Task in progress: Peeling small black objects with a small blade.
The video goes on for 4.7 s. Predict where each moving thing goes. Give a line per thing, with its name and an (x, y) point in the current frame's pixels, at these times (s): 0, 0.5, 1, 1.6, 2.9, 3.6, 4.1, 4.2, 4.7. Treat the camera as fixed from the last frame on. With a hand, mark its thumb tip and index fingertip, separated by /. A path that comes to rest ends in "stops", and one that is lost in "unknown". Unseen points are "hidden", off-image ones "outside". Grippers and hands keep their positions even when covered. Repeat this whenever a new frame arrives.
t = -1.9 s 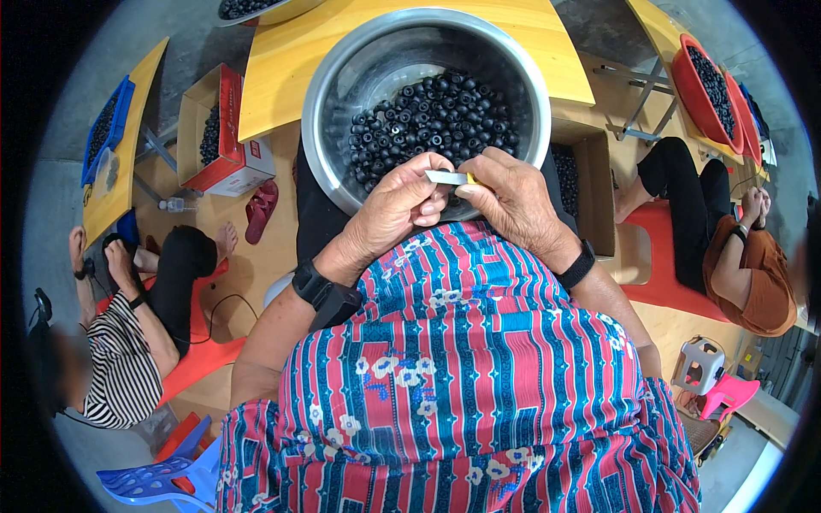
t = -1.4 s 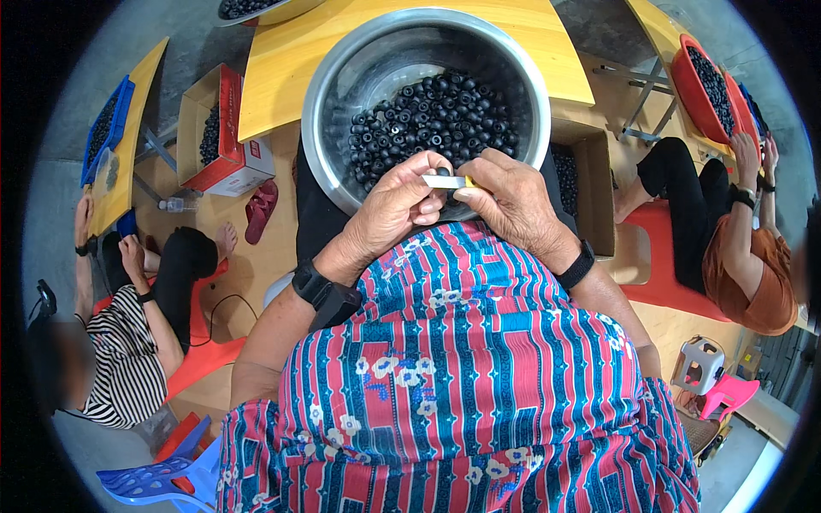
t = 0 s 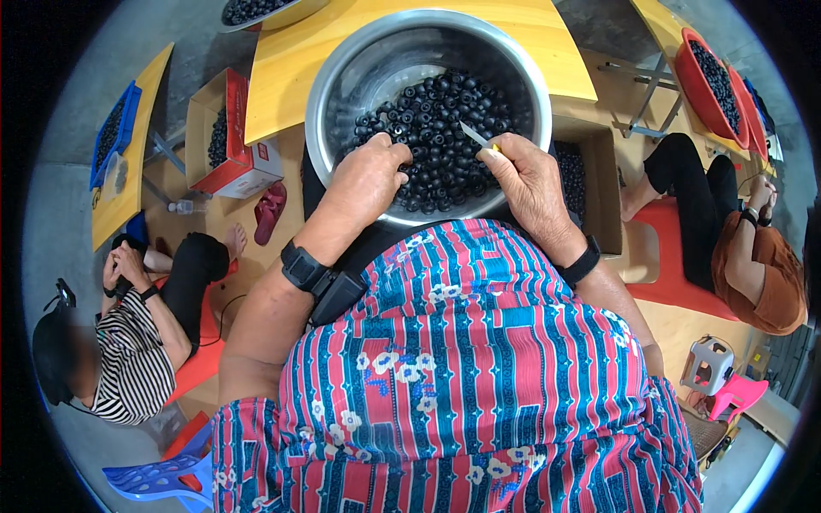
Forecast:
small yellow-handled knife: (484, 141) (486, 160) (488, 168) (486, 171) (458, 178) (459, 177) (471, 150) (466, 158) (460, 181)
small black fruit: hidden (449, 163) (461, 180) (457, 185) (445, 169) stops
left hand: (401, 178)/(405, 160) (439, 161)/(449, 160) (444, 169)/(466, 171) (444, 181)/(465, 175) (439, 168)/(449, 172) stops
right hand: (487, 155)/(489, 155) (466, 182)/(467, 156) (466, 188)/(462, 163) (461, 195)/(460, 169) (462, 188)/(473, 179) (462, 186)/(477, 178) (479, 164)/(483, 165) (476, 171)/(482, 171) (465, 191)/(478, 181)

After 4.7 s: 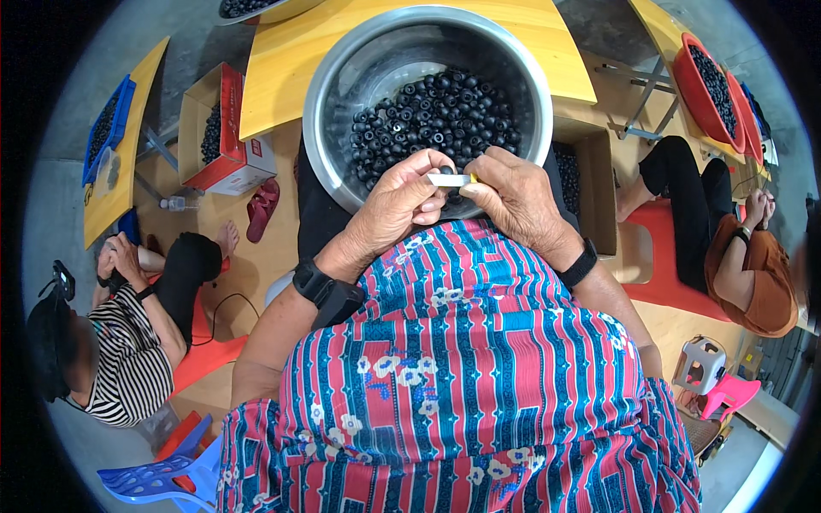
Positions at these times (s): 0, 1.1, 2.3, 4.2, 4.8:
small yellow-handled knife: (458, 181) (480, 165) (470, 166) (472, 148) (471, 162)
right hand: (463, 191)/(476, 182) (459, 186)/(460, 167) (466, 185)/(471, 166) (473, 163)/(481, 163) (454, 182)/(471, 181)

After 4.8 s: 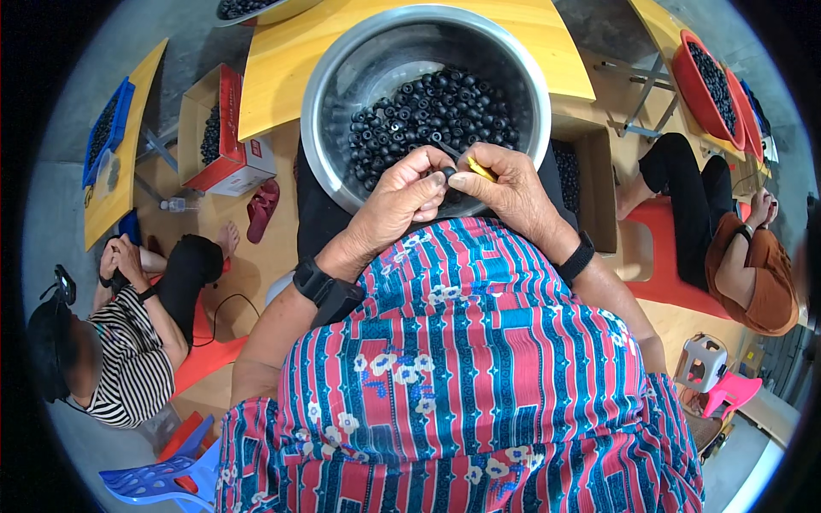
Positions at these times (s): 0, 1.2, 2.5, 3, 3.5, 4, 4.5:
small yellow-handled knife: (468, 160) (501, 139) (488, 155) (487, 161) (481, 153) (454, 178) (454, 176)
small black fruit: hidden (411, 175) (452, 172) (456, 173) (438, 165) stops
left hand: (443, 174)/(453, 171) (411, 181)/(418, 168) (445, 165)/(447, 166) (438, 163)/(452, 173) (427, 158)/(443, 164) stops
right hand: (452, 180)/(469, 179) (484, 148)/(483, 155) (461, 180)/(465, 170) (460, 186)/(457, 163) (472, 170)/(473, 161) (454, 193)/(467, 182) (455, 190)/(467, 181)

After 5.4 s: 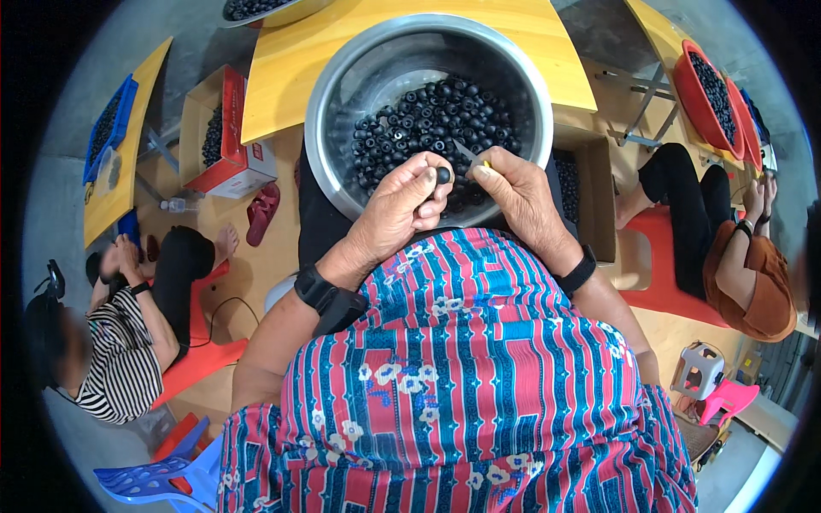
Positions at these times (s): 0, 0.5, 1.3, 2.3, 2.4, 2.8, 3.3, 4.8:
small yellow-handled knife: (472, 156) (458, 193) (459, 186) (476, 172) (477, 174) (477, 176) (480, 174) (457, 187)
small black fruit: (441, 176) (445, 178) (444, 177) (455, 185) (458, 186) (458, 187) (455, 186) (443, 177)
left hand: (430, 167)/(448, 176) (434, 172)/(449, 176) (436, 174)/(449, 178) (441, 172)/(459, 184) (442, 175)/(463, 182) (444, 177)/(462, 181) (442, 184)/(460, 175) (436, 179)/(444, 178)
right hand: (475, 171)/(481, 175) (456, 206)/(469, 198) (458, 199)/(471, 192) (458, 195)/(455, 172) (458, 197)/(455, 174) (459, 197)/(456, 173) (457, 198)/(458, 171) (459, 200)/(473, 189)

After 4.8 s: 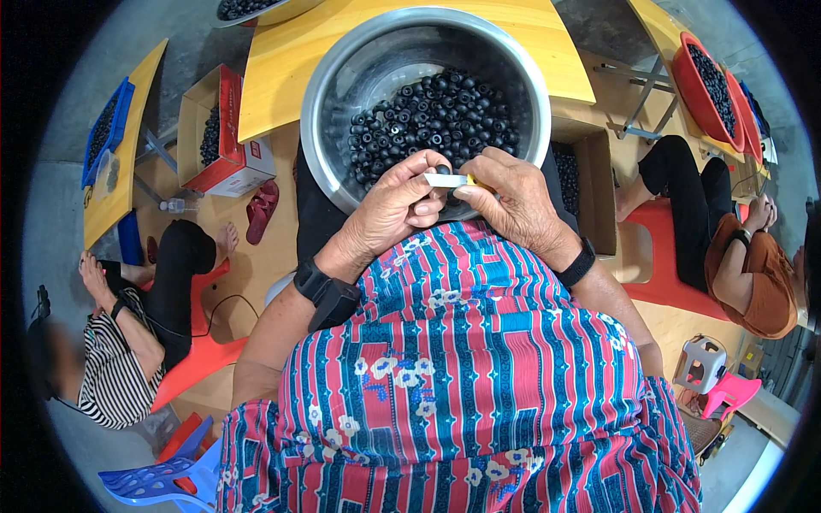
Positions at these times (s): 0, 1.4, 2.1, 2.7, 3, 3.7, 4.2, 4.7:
small yellow-handled knife: (455, 181) (460, 183) (451, 183) hidden hidden (496, 140) (494, 143) (476, 151)
handful of small black fruits: hidden (421, 193) (415, 198) (605, 169) hidden hidden hidden hidden
left hand: (433, 173)/(442, 172) (426, 161)/(444, 159) (423, 169)/(436, 164) (632, 157)/(625, 171) (620, 142)/(600, 131) (397, 210)/(412, 195) (408, 192)/(423, 167) (421, 159)/(435, 150)
right hand: (458, 194)/(471, 183) (462, 193)/(441, 152) (459, 191)/(438, 152) (456, 156)/(453, 127) (458, 165)/(462, 130) (483, 155)/(479, 131) (483, 159)/(481, 135) (475, 171)/(472, 163)

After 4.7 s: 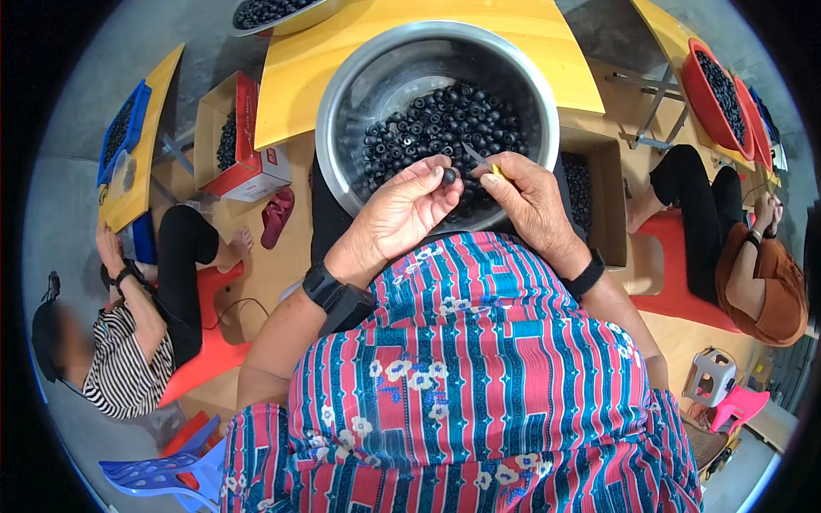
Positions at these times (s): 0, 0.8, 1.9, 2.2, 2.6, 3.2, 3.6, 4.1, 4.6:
small yellow-handled knife: (486, 163) (483, 173) (469, 181) (465, 184) (463, 183) (480, 155) (483, 157) (486, 172) (511, 153)
small black fruit: (449, 176) (466, 184) (453, 173) (453, 173) (451, 172) (453, 175) (453, 175) (466, 188) (456, 187)
left hand: (433, 170)/(447, 161) (450, 178)/(473, 175) (445, 169)/(458, 177) (444, 169)/(457, 178) (444, 176)/(460, 176) (444, 168)/(458, 182) (442, 167)/(459, 178) (456, 177)/(472, 190) (451, 180)/(465, 194)
right hand: (485, 182)/(483, 174) (470, 195)/(470, 170) unknown

